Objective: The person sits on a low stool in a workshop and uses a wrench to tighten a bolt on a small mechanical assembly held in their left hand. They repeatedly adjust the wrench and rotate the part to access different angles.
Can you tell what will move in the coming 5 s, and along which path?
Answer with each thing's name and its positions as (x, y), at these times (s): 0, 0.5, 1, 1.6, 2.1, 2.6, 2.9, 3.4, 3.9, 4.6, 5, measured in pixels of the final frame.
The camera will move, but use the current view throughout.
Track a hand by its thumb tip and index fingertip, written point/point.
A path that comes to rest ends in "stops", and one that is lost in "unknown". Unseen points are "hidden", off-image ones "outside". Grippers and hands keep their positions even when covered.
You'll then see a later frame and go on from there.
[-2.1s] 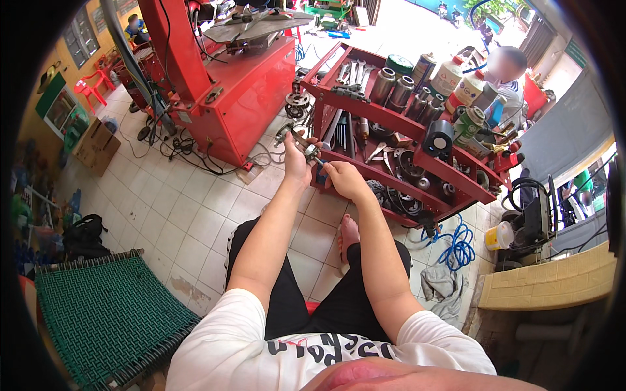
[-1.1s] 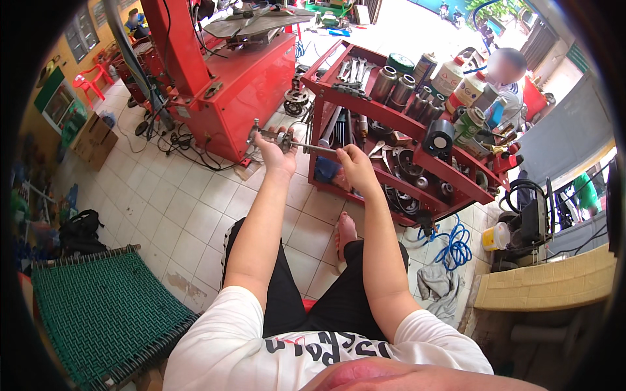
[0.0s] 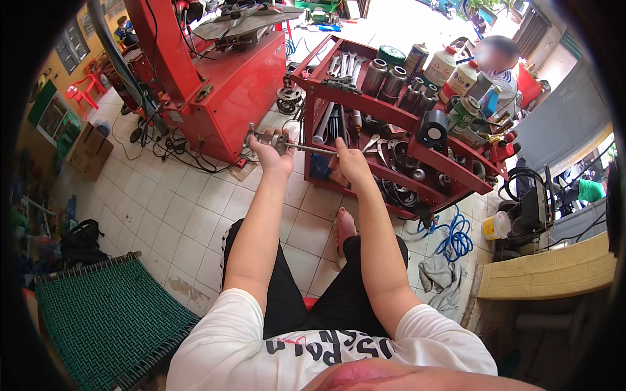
metal puller assembly with long threaded bolt: (280, 144) (279, 144) (285, 140) (318, 156) (294, 152) (320, 164) (315, 157) (322, 160) (315, 154) (329, 163) (328, 155)
left hand: (250, 136)/(269, 131) (247, 137)/(267, 134) (251, 132)/(271, 126) (305, 146)/(319, 145) (271, 145)/(281, 142) (313, 147)/(327, 148) (303, 142)/(318, 141) (313, 148)/(326, 144) (302, 149)/(311, 147) (324, 147)/(334, 149) (318, 140)/(334, 141)
right hand: (338, 139)/(333, 166) (330, 144)/(333, 143) (355, 141)/(342, 143) (346, 137)/(341, 150) (361, 147)/(349, 151) (324, 151)/(332, 166) (331, 136)/(330, 142) (345, 137)/(343, 146) (353, 126)/(339, 129) (343, 141)/(335, 152) (355, 132)/(344, 140)

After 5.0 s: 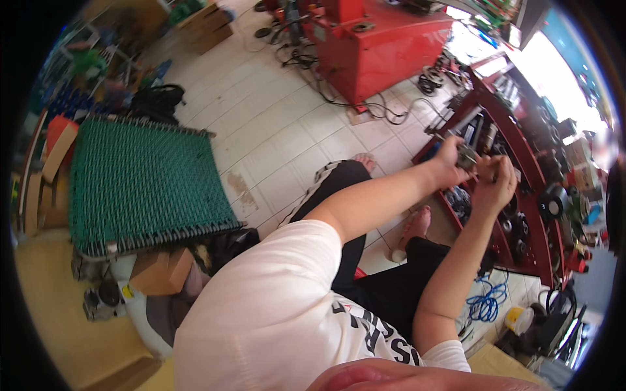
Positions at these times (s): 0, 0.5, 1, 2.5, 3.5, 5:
metal puller assembly with long threaded bolt: (467, 157) (449, 131) (474, 153) (454, 140) (426, 102) (412, 94)
left hand: (460, 137)/(473, 148) (437, 112)/(444, 117) (464, 134)/(473, 144) (437, 123)/(455, 132) (397, 86)/(415, 84) (391, 81)/(418, 86)
right hand: (508, 157)/(495, 157) (508, 164)/(497, 166) (508, 169)/(496, 179) (475, 146)/(470, 155) (486, 145)/(475, 161) (525, 280)/(512, 304)

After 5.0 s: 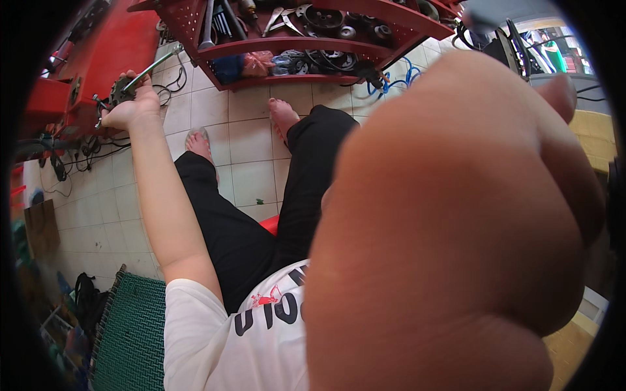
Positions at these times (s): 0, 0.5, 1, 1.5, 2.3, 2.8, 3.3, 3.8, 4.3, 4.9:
metal puller assembly with long threaded bolt: (125, 89) (131, 86) (132, 80) (138, 83) (142, 77) (146, 74) (149, 72) (148, 73) (142, 77) (149, 75)
left hand: (103, 110)/(120, 79) (103, 111)/(118, 82) (107, 103)/(122, 75) (111, 103)/(124, 78) (112, 97)/(126, 73) (118, 95)/(135, 70) (121, 93)/(138, 67) (121, 91)/(136, 69) (119, 97)/(132, 74) (126, 95)/(138, 74)
right hand: (412, 61)/(428, 94) (404, 41)/(419, 70) (377, 11)/(399, 37) (336, 9)/(360, 29) (297, 20)/(320, 32) (251, 66)/(272, 68) (278, 40)/(293, 44) (301, 9)/(312, 14) unknown

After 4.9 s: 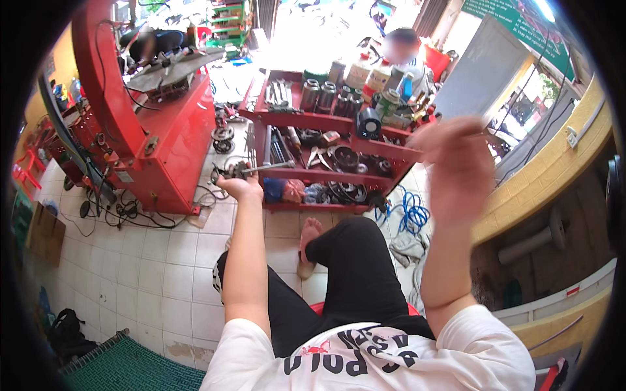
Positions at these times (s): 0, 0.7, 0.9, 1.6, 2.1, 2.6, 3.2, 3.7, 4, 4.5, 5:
metal puller assembly with long threaded bolt: (242, 170) (239, 174) (246, 171) (250, 178) stops
left hand: (221, 175)/(233, 165) (216, 176)/(227, 166) (223, 173)/(235, 162) (225, 183)/(235, 174) stops
right hand: (466, 153)/(446, 142) (296, 165)/(298, 179) (296, 162)/(299, 182) (303, 168)/(305, 183) (301, 172)/(303, 182) (301, 173)/(303, 188) (303, 172)/(302, 187) stops

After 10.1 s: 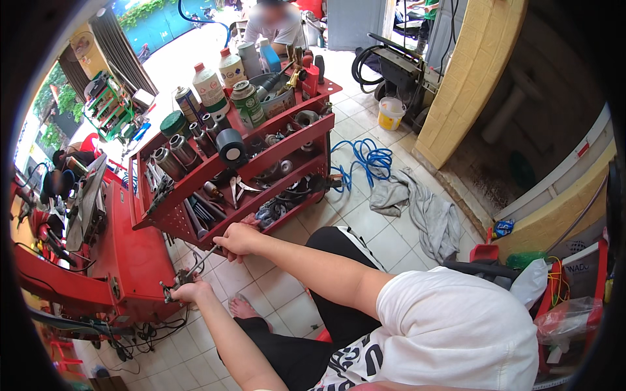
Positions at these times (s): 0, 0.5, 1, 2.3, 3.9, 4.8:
right hand: (217, 241)/(229, 254) (217, 242)/(230, 252) (216, 244)/(227, 248) (214, 243)/(224, 248) (218, 244)/(223, 243) (217, 245)/(220, 242)

